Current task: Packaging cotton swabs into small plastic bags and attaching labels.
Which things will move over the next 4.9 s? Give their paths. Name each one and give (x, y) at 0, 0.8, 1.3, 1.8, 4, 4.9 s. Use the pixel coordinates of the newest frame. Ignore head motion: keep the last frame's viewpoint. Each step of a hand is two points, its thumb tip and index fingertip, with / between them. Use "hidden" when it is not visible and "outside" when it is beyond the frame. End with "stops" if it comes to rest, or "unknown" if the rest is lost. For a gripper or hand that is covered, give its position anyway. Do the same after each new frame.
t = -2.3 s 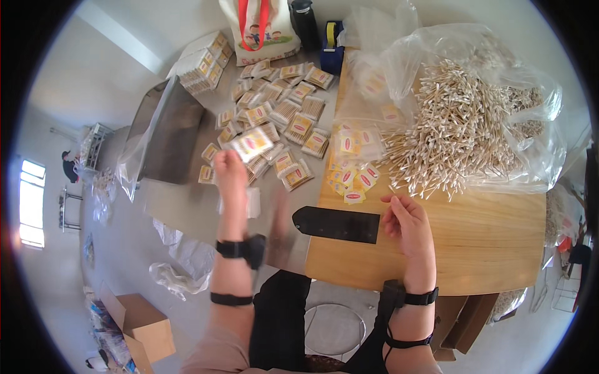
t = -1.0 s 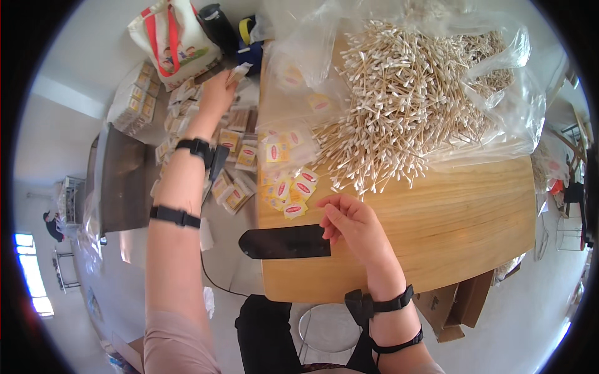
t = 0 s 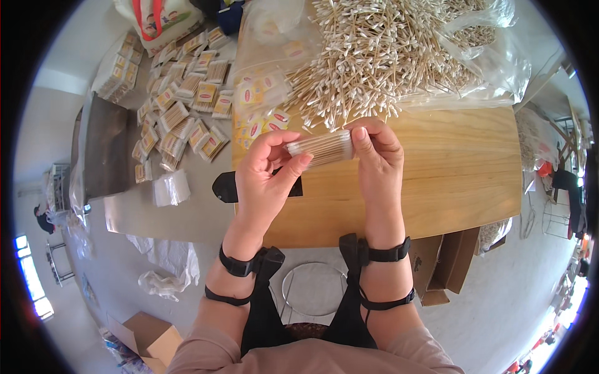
clear packet of cotton swabs: (320, 150) (302, 152) (286, 164) (262, 164) hidden hidden
left hand: (307, 155)/(296, 136) (288, 159)/(282, 144) (297, 166)/(293, 155) (242, 139)/(252, 142) (276, 154)/(286, 160) (278, 152)/(282, 159)
right hand: (355, 131)/(349, 132) (326, 141)/(332, 137) (308, 161)/(312, 154) (299, 159)/(313, 157) (298, 173)/(284, 153) (287, 168)/(273, 142)

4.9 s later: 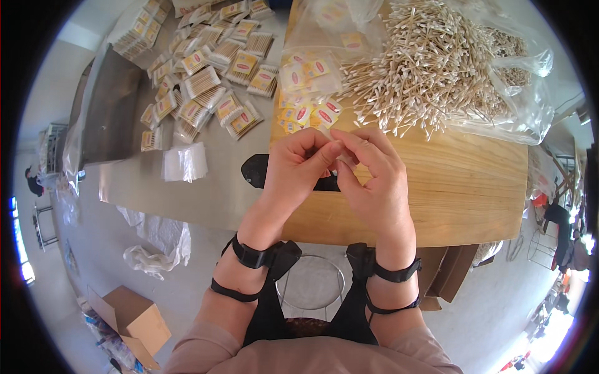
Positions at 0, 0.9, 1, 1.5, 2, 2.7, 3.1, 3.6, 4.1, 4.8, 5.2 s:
small clear plastic bag: (339, 155) (327, 148) (327, 146) (292, 127) (309, 131) (229, 153) (221, 162) hidden hidden hidden hidden
yellow paper label: hidden (356, 162) (357, 160) (273, 125) (300, 113) hidden hidden hidden hidden hidden hidden
left hand: (338, 145)/(338, 153) (325, 145)/(321, 147) (323, 143)/(318, 145) (321, 147)/(312, 147) (292, 117)/(274, 105) (219, 134)/(211, 145) (211, 135)/(206, 139) (195, 183)/(193, 138) (192, 178)/(206, 141) (177, 183)/(187, 149) (287, 105)/(288, 93)
right hand: (343, 163)/(338, 134) (338, 151)/(335, 132) (343, 148)/(337, 134) (339, 157)/(321, 135) (334, 176)/(308, 146) (346, 147)/(334, 132) (345, 147)/(342, 126) (350, 143)/(345, 127) (349, 142)/(342, 129) stops

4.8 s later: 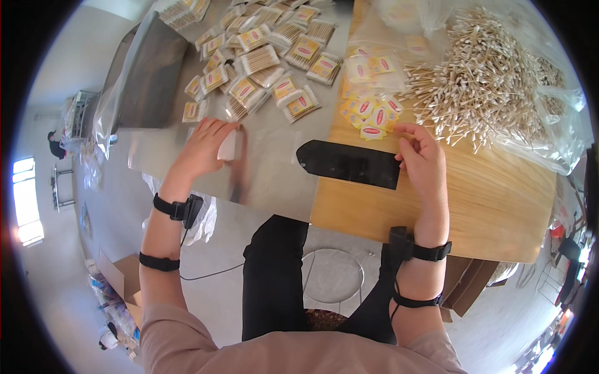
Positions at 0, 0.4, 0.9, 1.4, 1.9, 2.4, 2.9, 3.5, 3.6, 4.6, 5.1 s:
small clear plastic bag: hidden (378, 70) (384, 75) (384, 142) (401, 135) (407, 140) (396, 131) (361, 133) (343, 124) (283, 148) (289, 148)
yellow paper label: hidden hidden hidden hidden (411, 172) (421, 165) (398, 153) (367, 139) (373, 135) stops
left hand: (219, 158)/(234, 126) (351, 96)/(354, 85) (376, 74)/(369, 70) (382, 151)/(372, 150) (388, 136)/(389, 143) (386, 142)/(380, 142) (390, 150)/(385, 151) (331, 141)/(359, 104) (319, 134)/(342, 96) (283, 158)/(282, 146) (380, 84)/(376, 63)
right hand: (402, 141)/(396, 130) (402, 143)/(398, 132) (399, 141)/(393, 130) (384, 146)/(383, 135) (397, 150)/(399, 128) (412, 149)/(409, 141) (398, 164)/(382, 139) (396, 167)/(374, 143) (401, 163)/(381, 138) (399, 145)/(396, 123) (408, 142)/(403, 125)

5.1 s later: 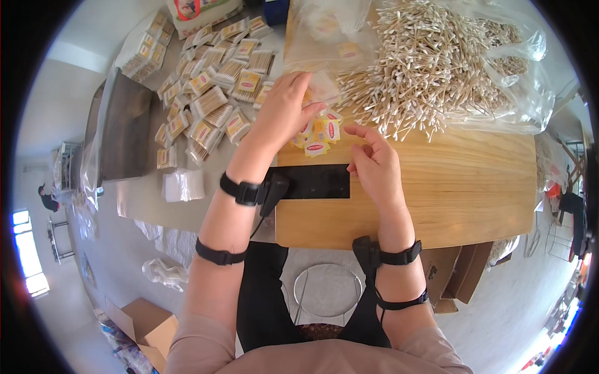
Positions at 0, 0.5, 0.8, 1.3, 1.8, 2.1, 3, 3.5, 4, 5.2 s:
small clear plastic bag: (320, 89) (316, 89) (319, 112) (340, 131) (318, 148) (323, 153) (309, 150) (314, 162) (240, 174) hidden
yellow paper label: hidden (309, 99) (302, 93) (321, 120) (342, 154) (357, 178) hidden hidden (317, 143) (321, 140)
left hand: (317, 99)/(309, 80) (306, 89)/(303, 83) (312, 123)/(315, 112) (335, 159)/(340, 135) (316, 148)/(324, 153) (322, 156)/(324, 158) (325, 169)/(322, 169) (308, 182)/(334, 143) (223, 186)/(230, 151) (277, 156)/(271, 132)
right hand: (355, 149)/(348, 133) (358, 141)/(351, 133) (346, 137)/(337, 134) (344, 141)/(336, 140) (340, 164)/(332, 144) (335, 166)/(328, 145) (342, 171)/(326, 156) (337, 192)/(305, 170) (350, 161)/(333, 144) (358, 149)/(349, 136)

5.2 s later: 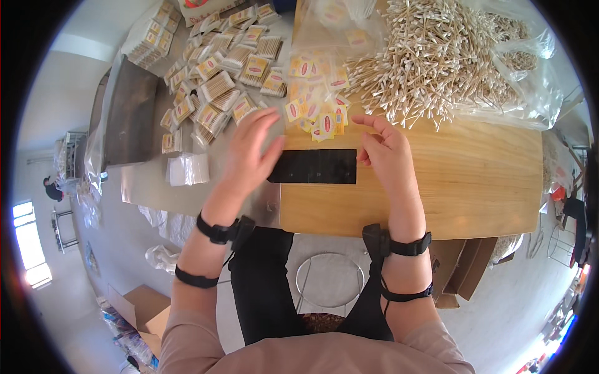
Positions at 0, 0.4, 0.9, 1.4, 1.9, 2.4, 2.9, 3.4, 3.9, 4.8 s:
small clear plastic bag: (304, 105) (313, 97) (337, 154) (338, 178) (341, 173) (352, 208) (331, 189) (336, 139) (288, 151) (248, 162)
yellow paper label: hidden hidden (333, 167) (338, 193) (347, 187) (350, 225) (307, 205) (311, 140) (333, 136) (360, 132)
left hand: (280, 141)/(275, 116) (306, 104)/(303, 95) (331, 141)/(334, 137) (325, 146)/(328, 138) (326, 151)/(327, 141) (324, 176)/(320, 175) (339, 162)/(348, 167) (307, 153)/(341, 115) (327, 161)/(359, 126) (238, 176)/(246, 139)
right hand: (363, 135)/(354, 122) (364, 132)/(356, 119) (350, 139)/(351, 137) (342, 151)/(351, 158) (338, 152)/(347, 159) (347, 173)/(352, 170) (384, 179)/(355, 186) (388, 144)/(340, 136) (326, 158)/(316, 180) (363, 130)/(368, 123)

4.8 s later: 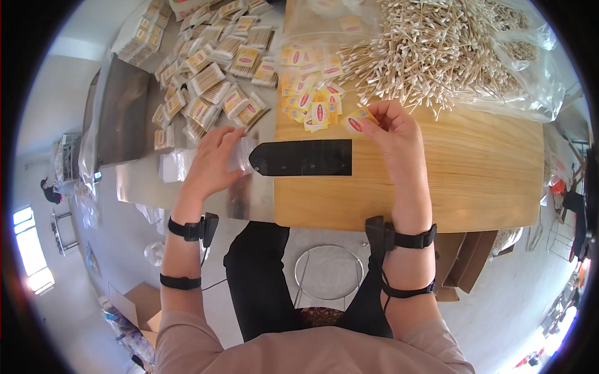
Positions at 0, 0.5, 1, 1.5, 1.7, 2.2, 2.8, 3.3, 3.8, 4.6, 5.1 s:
small clear plastic bag: (243, 154) (228, 159) stops
small clear plastic bag: hidden hidden (314, 66) (301, 51) (307, 48) (319, 63) (326, 78) (340, 110) (328, 128) (342, 139) (343, 142)
yellow paper label: (358, 122) (328, 127) hidden hidden hidden hidden hidden hidden hidden hidden hidden
left hand: (234, 169)/(241, 131) (309, 127)/(308, 123) (293, 73)/(301, 53) (282, 62)/(288, 53) (289, 62)/(289, 58) (310, 63)/(303, 60) (325, 86)/(317, 84) (350, 145)/(349, 131) (327, 123)/(331, 133) (337, 140)/(330, 142) (334, 142)/(327, 143)
right hand: (362, 119)/(367, 112) (333, 130)/(334, 124) (381, 112)/(379, 107) (383, 114)/(379, 110) (382, 113)/(379, 110) (374, 114)/(372, 111) (374, 114)/(372, 111) (352, 122)/(345, 113) (346, 139)/(335, 110) (350, 142)/(347, 128) (350, 145)/(351, 135)

